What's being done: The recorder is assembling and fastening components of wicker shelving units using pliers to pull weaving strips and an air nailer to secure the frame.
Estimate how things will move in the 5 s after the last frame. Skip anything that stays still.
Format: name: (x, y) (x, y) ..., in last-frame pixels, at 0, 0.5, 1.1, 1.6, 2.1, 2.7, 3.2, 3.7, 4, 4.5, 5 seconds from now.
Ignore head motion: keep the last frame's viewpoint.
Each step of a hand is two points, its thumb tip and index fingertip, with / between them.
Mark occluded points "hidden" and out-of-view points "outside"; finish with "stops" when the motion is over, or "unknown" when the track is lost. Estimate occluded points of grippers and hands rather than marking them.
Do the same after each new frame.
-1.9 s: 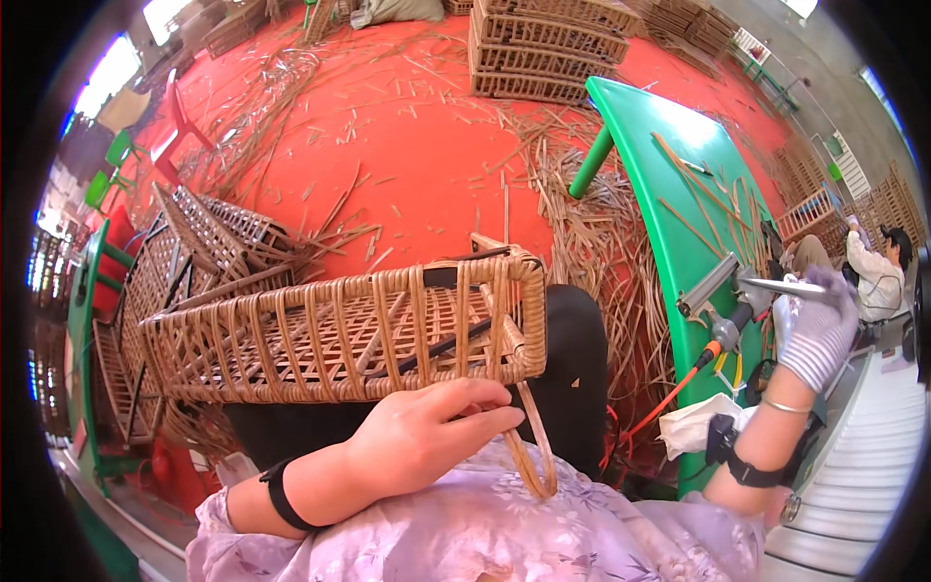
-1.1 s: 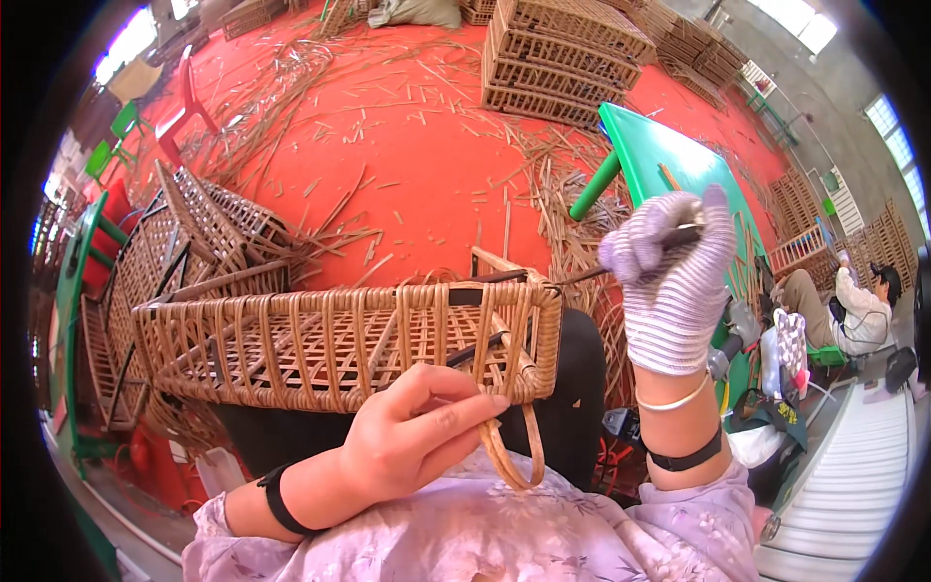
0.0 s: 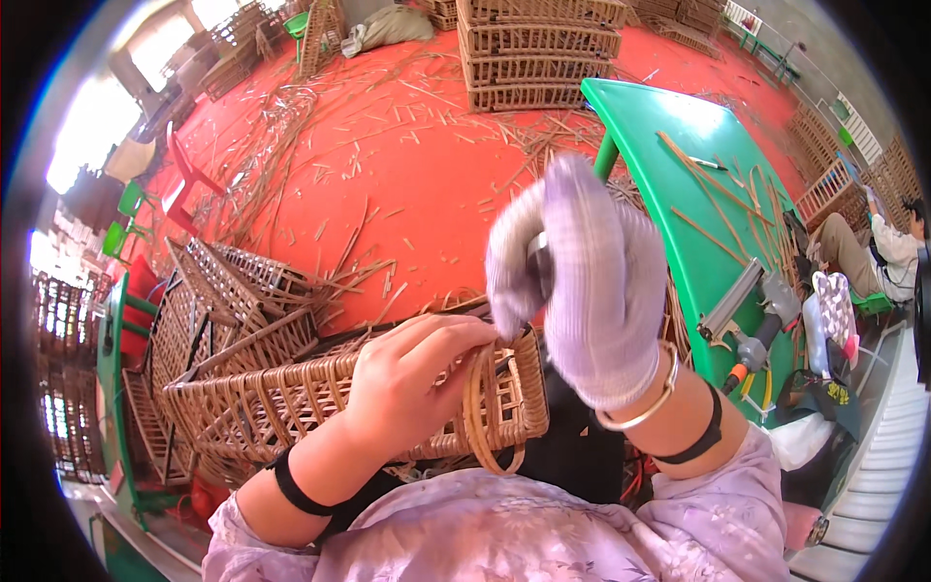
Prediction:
woven wicker shelf panel: (349, 396) (359, 405) (373, 393) (380, 366) (394, 325) (395, 330) (383, 343) (369, 382) (382, 380) (380, 385) (392, 395)
metal weaving awl: (541, 269) (584, 296) (611, 274) (660, 291) (589, 267) (554, 268) (554, 223) hidden hidden hidden (576, 305)
looped wicker strip: (483, 422) (500, 421) (478, 414) (486, 422) (490, 417) (501, 422) (495, 413) (501, 407) stops
left hand: (477, 358)/(489, 335) (492, 349)/(504, 324) (494, 343)/(500, 321) (497, 357)/(510, 330) (506, 361)/(510, 336) (499, 367)/(519, 331) (495, 357)/(518, 322) (497, 339)/(509, 317) (500, 351)/(512, 326) (496, 343)/(509, 320) (493, 345)/(512, 320)
right hand: (578, 154)/(505, 284) (626, 193)/(543, 309) (663, 179)/(582, 273) (815, 212)/(778, 304) (697, 142)/(682, 211) (698, 164)/(640, 261) (591, 149)/(538, 242) (566, 138)/(520, 208) (591, 136)/(535, 212) (598, 138)/(540, 215) (607, 139)/(552, 211)

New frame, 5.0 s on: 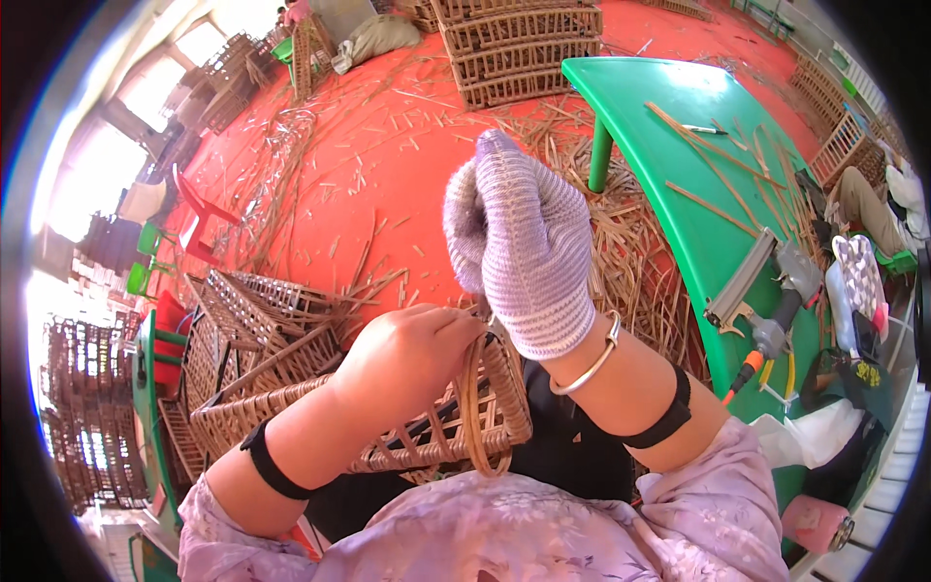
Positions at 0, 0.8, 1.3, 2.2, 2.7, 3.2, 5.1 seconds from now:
woven wicker shelf panel: (364, 410) (339, 426) (327, 436) (310, 427) (289, 408) (297, 291) (408, 301)
metal weaving awl: (490, 320) (831, 392) hidden hidden hidden hidden hidden
looped wicker strip: (474, 415) (503, 407) (517, 411) hidden hidden hidden hidden
left hand: (459, 356)/(475, 330) (478, 342)/(479, 325) (437, 388)/(430, 339) (196, 419)/(216, 419) (179, 398)/(201, 395) (178, 326)/(196, 314) (361, 477)/(361, 472)
right hand: (495, 133)/(457, 224) (913, 374)/(885, 398) (822, 273)/(817, 267) (569, 290)/(548, 308) (573, 229)/(558, 263) (610, 120)/(603, 122) (804, 289)/(790, 299)

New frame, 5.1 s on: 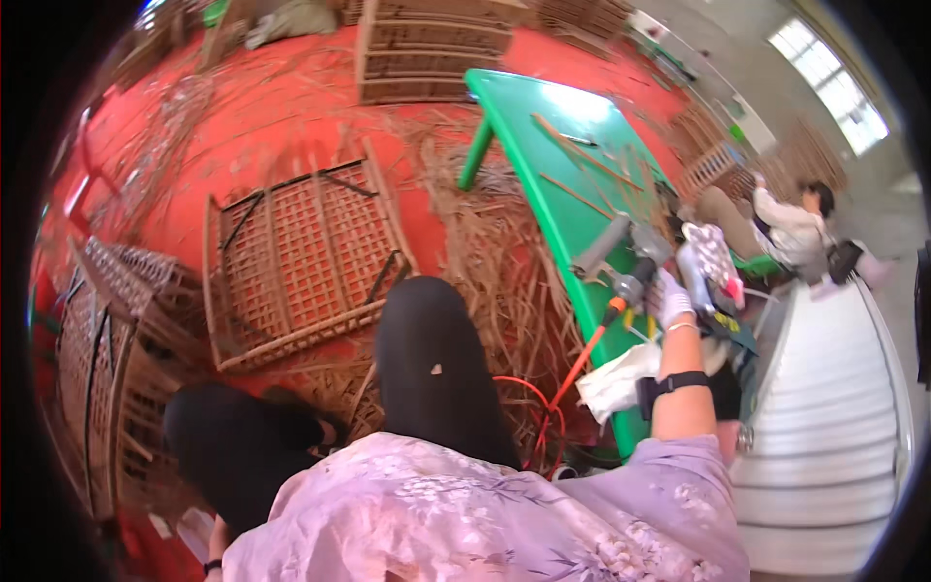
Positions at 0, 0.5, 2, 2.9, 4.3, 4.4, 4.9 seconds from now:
grey air nailer: (626, 262) (626, 262) (588, 112) (476, 293) (466, 304) (466, 305) (472, 287)
left hand: (240, 472)/(237, 467) (255, 488)/(253, 483) (195, 295)/(193, 289) (342, 345)/(331, 340) stops
right hand: (659, 268)/(645, 279) (688, 290)/(697, 287) (556, 130)/(563, 124) (456, 295)/(461, 294) (447, 311)/(450, 309) (448, 313)/(451, 311) (454, 293)/(459, 290)

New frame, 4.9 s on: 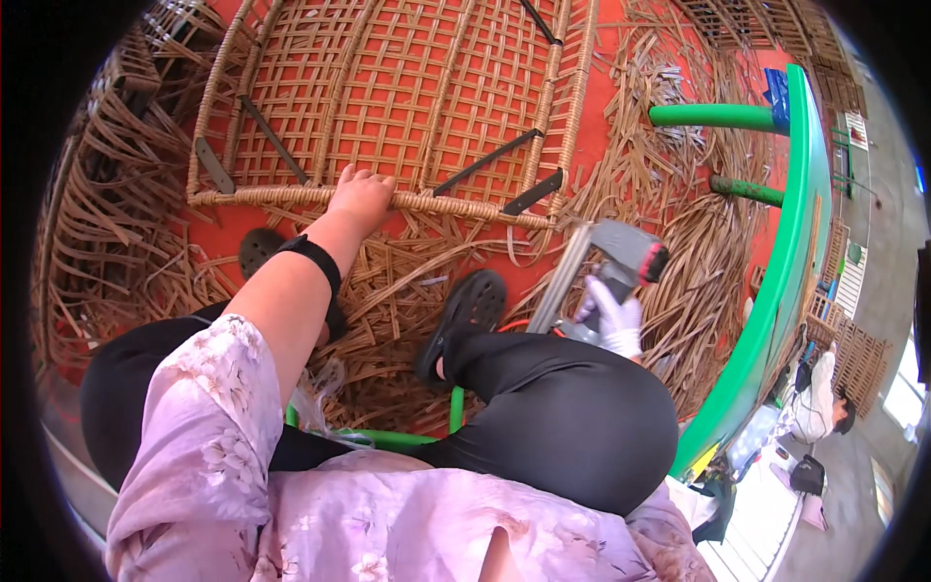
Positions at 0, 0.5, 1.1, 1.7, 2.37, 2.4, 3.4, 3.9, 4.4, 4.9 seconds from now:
woven wicker shelf panel: (396, 95) (411, 88) (386, 87) (442, 81) outside outside outside outside outside outside
grey air nailer: (608, 274) (778, 392) (743, 370) (766, 399) stops
left hand: (386, 212)/(383, 189) (378, 212)/(373, 194) (359, 223)/(364, 190) (435, 185)/(392, 170) unknown
right hand: (592, 278)/(596, 272) (791, 396)/(785, 374) (782, 400)/(769, 397) (729, 396)/(756, 377) outside outside outside/(530, 579) outside outside outside

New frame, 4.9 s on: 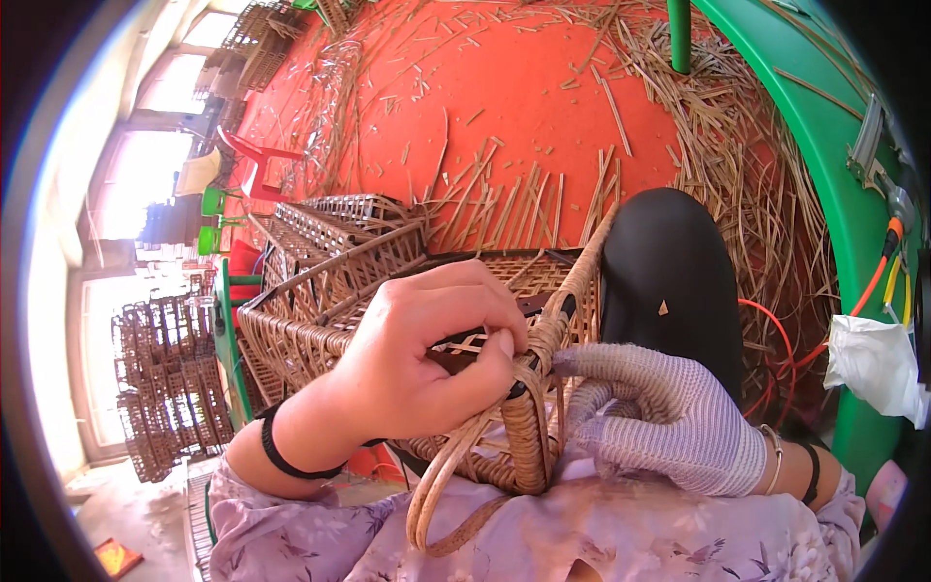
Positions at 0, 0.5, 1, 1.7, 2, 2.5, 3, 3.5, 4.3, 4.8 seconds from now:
woven wicker shelf panel: (429, 356) (465, 347) (459, 349) (439, 345) (423, 351) (418, 343) (407, 346) (458, 349) (459, 343) (463, 355)
looped wicker strip: (429, 487) (417, 465) (416, 465) (428, 472) (437, 473) (442, 481) (465, 477) (431, 464) (425, 458) (435, 414)
left hand: (487, 336)/(507, 339) (505, 335)/(518, 329) (498, 335)/(513, 327) (485, 349)/(505, 339) (489, 343)/(507, 336) (490, 353)/(507, 344) (501, 345)/(513, 333) (519, 346)/(532, 338) (479, 333)/(506, 323) (472, 361)/(458, 318)
right hand: (583, 434)/(563, 369) (584, 385)/(580, 344) (558, 374)/(570, 353) (569, 394)/(573, 366) (579, 414)/(560, 380) (578, 423)/(557, 376) (592, 398)/(569, 358) (579, 394)/(559, 357) (571, 390)/(549, 351) unknown

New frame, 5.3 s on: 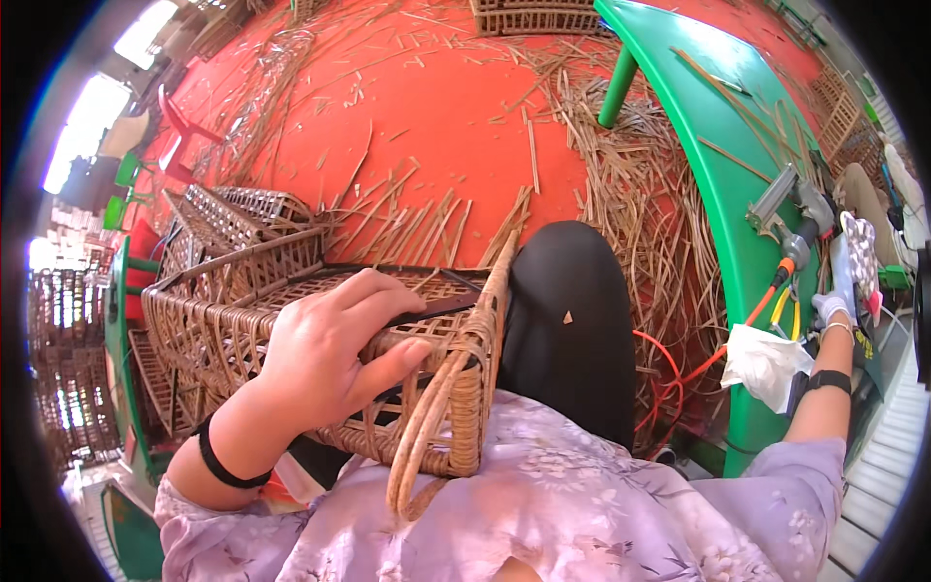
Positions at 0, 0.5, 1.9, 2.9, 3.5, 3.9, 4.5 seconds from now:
woven wicker shelf panel: (335, 342) (329, 339) (384, 315) (305, 352) (297, 350) (306, 344) (317, 333)
metal weaving awl: hidden hidden (618, 363) (542, 423) (478, 416) (506, 285) (604, 255)
left hand: (426, 351)/(412, 308) (433, 356)/(414, 309) (428, 366)/(411, 308) (439, 361)/(423, 319) (438, 366)/(414, 329) (435, 373)/(420, 331) (433, 367)/(419, 322)
right hand: (815, 298)/(823, 304) (838, 299)/(839, 309) (666, 369)/(685, 355) (507, 532)/(482, 529) outside (638, 81)/(672, 250) (731, 137)/(749, 217)

